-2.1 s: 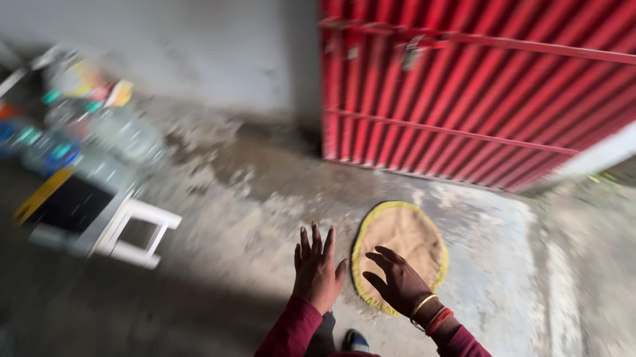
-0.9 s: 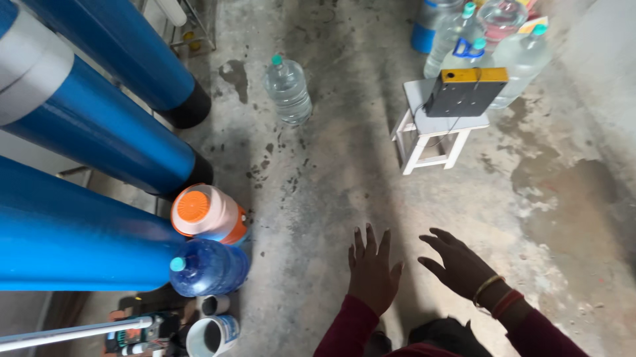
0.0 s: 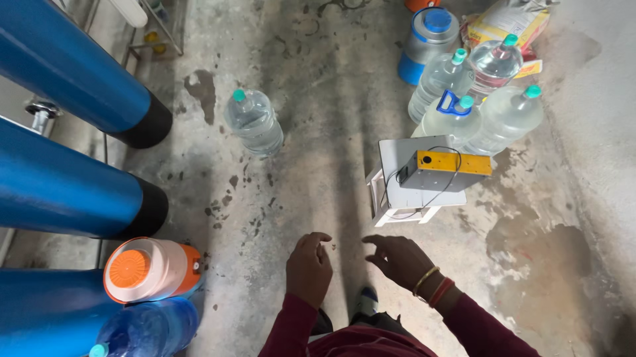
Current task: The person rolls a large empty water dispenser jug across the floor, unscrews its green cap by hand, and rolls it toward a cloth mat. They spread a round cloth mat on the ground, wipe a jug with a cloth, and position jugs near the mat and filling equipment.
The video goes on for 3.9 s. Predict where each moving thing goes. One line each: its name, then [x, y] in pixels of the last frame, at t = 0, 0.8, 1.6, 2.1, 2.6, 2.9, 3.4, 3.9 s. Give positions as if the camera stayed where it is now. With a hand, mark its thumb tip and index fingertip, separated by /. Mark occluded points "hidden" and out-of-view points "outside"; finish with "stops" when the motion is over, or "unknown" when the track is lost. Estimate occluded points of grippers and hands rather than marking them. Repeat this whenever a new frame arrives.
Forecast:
left hand: [323, 250]/[326, 242] [300, 111]/[324, 121] [298, 74]/[284, 67] [280, 77]/[271, 78] [263, 71]/[257, 77] [263, 91]/[261, 97] [280, 97]/[280, 103] [301, 123]/[301, 128]
right hand: [369, 258]/[363, 240] [308, 129]/[308, 110] [319, 61]/[320, 59] [277, 42]/[278, 47] [252, 52]/[260, 62] [246, 76]/[258, 80] [241, 106]/[257, 106] [254, 110]/[257, 110]

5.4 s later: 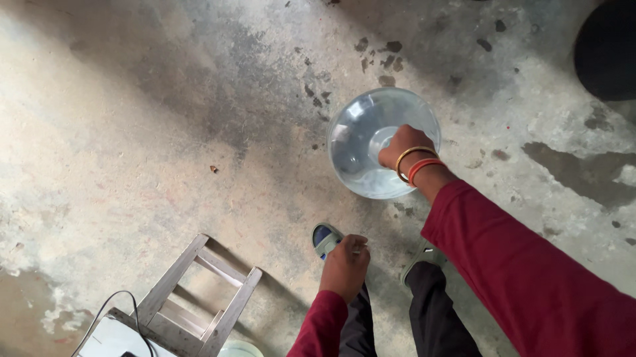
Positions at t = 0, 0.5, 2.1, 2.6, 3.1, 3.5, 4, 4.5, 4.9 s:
large clear water jug with green cap: [384, 143] [371, 134] hidden [367, 135] [367, 135] [367, 135] [365, 135] [350, 144] [320, 137]
small brown scrap of debris: [214, 169] [214, 169] [219, 176] [320, 138] hidden hidden hidden hidden hidden
left hand: [364, 249]/[363, 241] [329, 247]/[326, 241] [227, 174]/[222, 175] [314, 137]/[320, 140] [362, 140]/[359, 129] [365, 149]/[369, 142] [326, 160]/[326, 154] [311, 202]/[309, 196] [275, 201]/[270, 192]
right hand: [388, 156]/[396, 150] [374, 141]/[393, 106] unknown

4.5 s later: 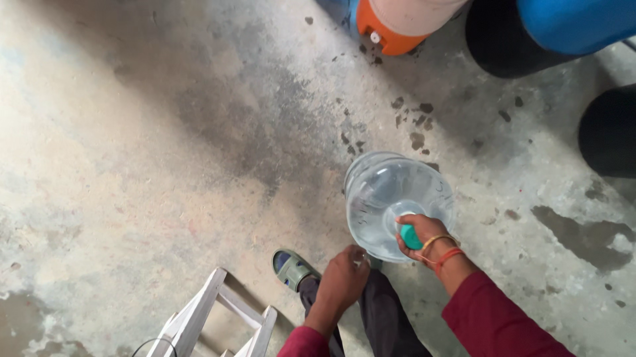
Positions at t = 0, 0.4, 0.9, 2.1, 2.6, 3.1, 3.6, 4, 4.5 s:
large clear water jug with green cap: [396, 205] [368, 195] [319, 185] [284, 149] [293, 150] [286, 131] [290, 157] [287, 158] [246, 142]
left hand: [366, 260]/[361, 252] [330, 256]/[325, 245] [297, 241]/[289, 238] [263, 280]/[259, 276] [249, 245]/[247, 235] [278, 171]/[280, 133] [311, 185]/[308, 163] [293, 180]/[293, 158] [225, 196]/[217, 194]
right hand: [398, 217]/[403, 221] [358, 235]/[393, 211] [319, 240]/[313, 222] [292, 165]/[288, 133] [314, 168]/[294, 134] [304, 184]/[297, 143] [311, 184]/[346, 166] [296, 183]/[341, 174] [254, 190]/[289, 140]

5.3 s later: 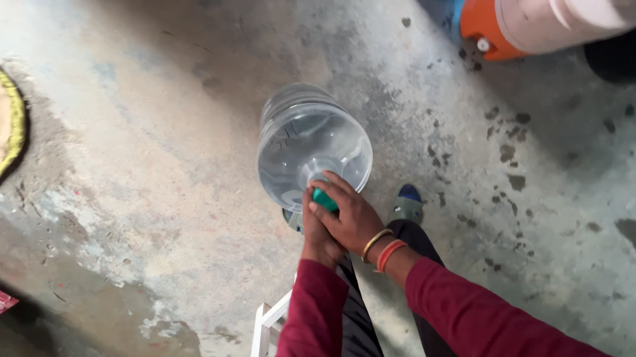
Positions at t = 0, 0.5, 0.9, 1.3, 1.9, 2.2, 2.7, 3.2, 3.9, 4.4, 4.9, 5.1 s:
large clear water jug with green cap: [313, 149] [279, 125] [285, 121] [286, 121] [287, 114] [289, 122] [289, 127] [230, 117] [164, 85] [139, 75] [140, 23] [150, 29]
left hand: [307, 189]/[333, 182] [270, 180]/[281, 183] [277, 213]/[283, 217] [278, 182]/[261, 166] [295, 169]/[279, 121] [297, 145]/[282, 124] [301, 149]/[281, 126] [209, 177]/[207, 173] [172, 145]/[211, 147] [156, 142]/[179, 137] [138, 140]/[161, 137] [140, 154]/[159, 151]
right hand: [316, 205]/[315, 180] [278, 149]/[273, 119] [287, 145]/[290, 109] [280, 155]/[292, 117] [308, 176]/[322, 138] [310, 179]/[345, 141] [332, 126]/[289, 130] [227, 169]/[250, 115] [163, 145]/[172, 120] [134, 143]/[132, 127] [146, 40]/[144, 32] [158, 45]/[153, 35]

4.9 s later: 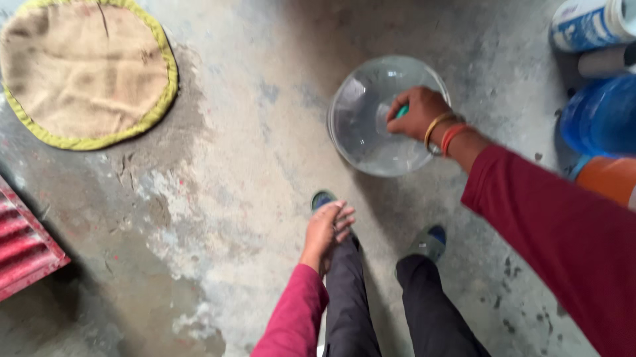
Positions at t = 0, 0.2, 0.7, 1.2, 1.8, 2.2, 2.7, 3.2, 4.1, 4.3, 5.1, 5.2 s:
large clear water jug with green cap: [389, 116] [386, 118] [385, 121] [389, 110] [376, 126] [378, 126] [330, 96] [306, 49] outside outside outside [283, 8]
left hand: [337, 205]/[345, 202] [323, 210]/[329, 207] [344, 168]/[340, 164] [368, 161]/[358, 146] [387, 153]/[383, 124] [368, 141]/[365, 107] [285, 124]/[278, 121] [309, 119]/[340, 127] outside/[293, 22] [268, 5]/[265, 1] [274, 33]/[265, 2] [280, 25]/[262, 2]
right hand: [387, 131]/[386, 123] [385, 132]/[386, 123] [381, 138]/[381, 129] [356, 134]/[374, 99] [393, 167]/[412, 159] [396, 140]/[373, 140] [312, 131]/[365, 107] [293, 86]/[293, 43] outside outside [305, 7]/[319, 8] [315, 39]/[341, 42]

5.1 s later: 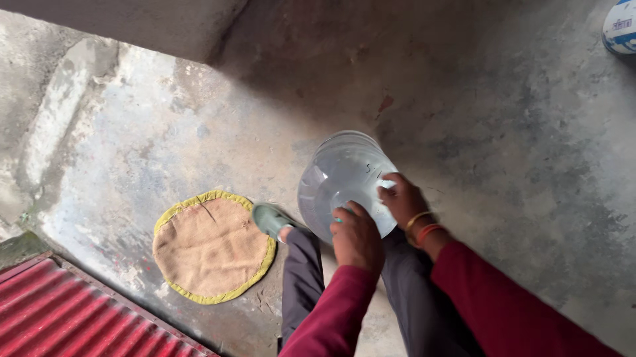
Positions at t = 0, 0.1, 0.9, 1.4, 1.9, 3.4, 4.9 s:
large clear water jug with green cap: [349, 185] [350, 190] [291, 189] [219, 191] [167, 181] [121, 196] [29, 221]
left hand: [361, 228]/[345, 208] [360, 213]/[340, 204] [328, 252]/[307, 242] [259, 239]/[273, 241] [207, 189]/[210, 195] [174, 210]/[189, 212] [140, 290]/[114, 278]
right hand: [372, 189]/[379, 175] [386, 198]/[404, 181] [316, 218]/[340, 171] [231, 219]/[222, 180] [206, 180]/[213, 133] [123, 228]/[148, 228] [199, 264]/[202, 246]

